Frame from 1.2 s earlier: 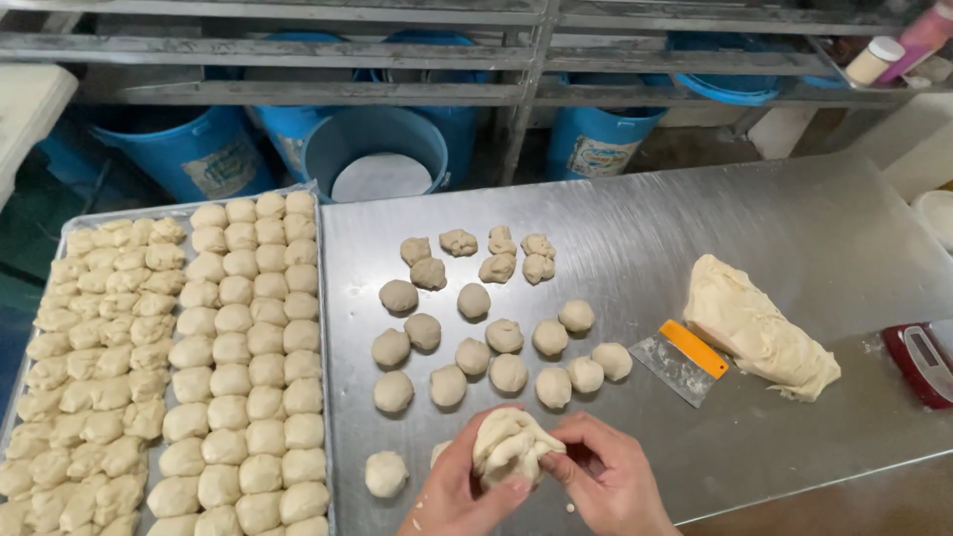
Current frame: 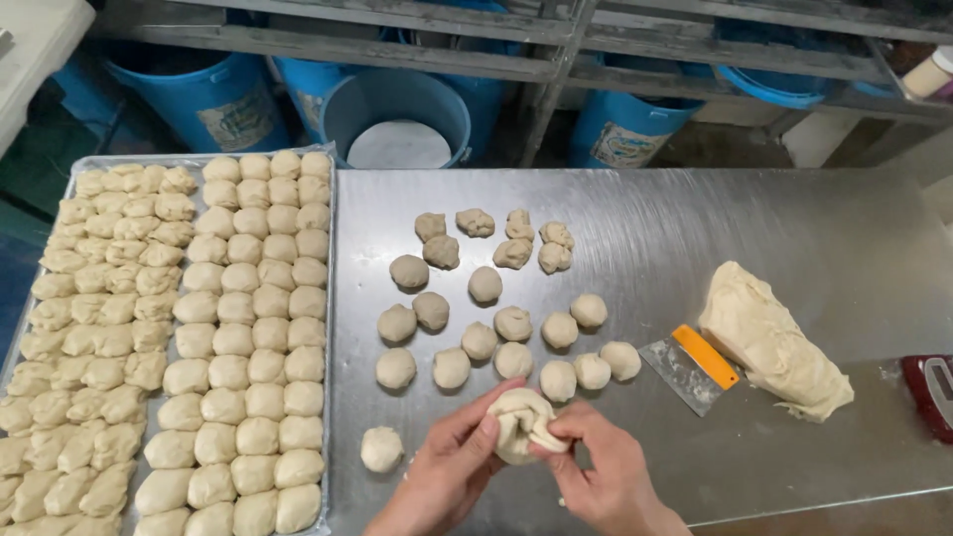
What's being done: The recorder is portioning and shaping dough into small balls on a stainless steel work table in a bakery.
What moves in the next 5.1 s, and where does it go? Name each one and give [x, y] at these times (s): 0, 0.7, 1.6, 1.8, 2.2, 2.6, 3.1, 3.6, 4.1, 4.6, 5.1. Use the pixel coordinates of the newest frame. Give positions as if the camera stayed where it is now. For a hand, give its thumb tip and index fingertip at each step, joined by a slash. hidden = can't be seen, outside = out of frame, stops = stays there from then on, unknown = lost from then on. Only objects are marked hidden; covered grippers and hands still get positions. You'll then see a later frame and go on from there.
smooth pale dough ball: [523, 424] [530, 419] [518, 474] [514, 470] [522, 454] [518, 352] [541, 303] stops
rough beige dough lump: [441, 252] [441, 252] [441, 252] [441, 252] [441, 252] [441, 252] [441, 252] [441, 252] [441, 252] [489, 267] [546, 372]
small pale dough piece: hidden hidden hidden hidden hidden [496, 442] [512, 441] [519, 430] [525, 421] stops
left hand: [494, 418]/[520, 387] [518, 432]/[522, 384] [467, 460]/[529, 461] [477, 421]/[534, 460] [519, 443]/[546, 416] [541, 327]/[536, 323] [500, 463]/[498, 424] [535, 447]/[536, 413] [548, 376]/[532, 353] [484, 276]/[473, 266] [544, 369]/[529, 336]
right hand: [539, 447]/[556, 427] [541, 458]/[550, 433] [552, 505]/[552, 447] [549, 497]/[542, 466] [552, 454]/[542, 448] [668, 409]/[650, 391] [536, 431]/[532, 420] [549, 413]/[540, 432] unknown

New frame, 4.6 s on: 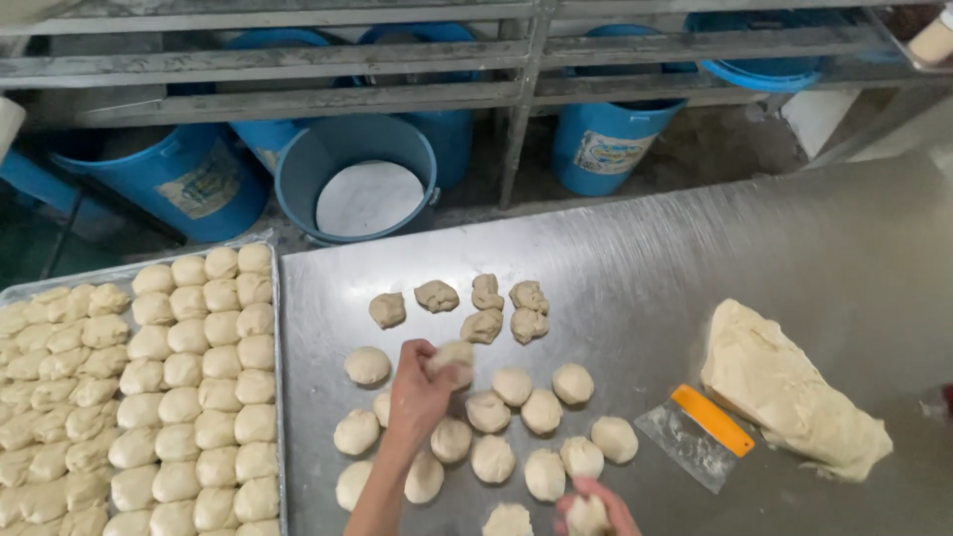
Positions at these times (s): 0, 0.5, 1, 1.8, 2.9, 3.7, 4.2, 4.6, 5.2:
rough beige dough lump: [451, 362] outside outside outside outside outside outside outside outside
left hand: [449, 369]/[436, 356] [504, 532]/[487, 479] outside outside outside outside/[536, 522] outside/[536, 516] outside outside/[505, 521]

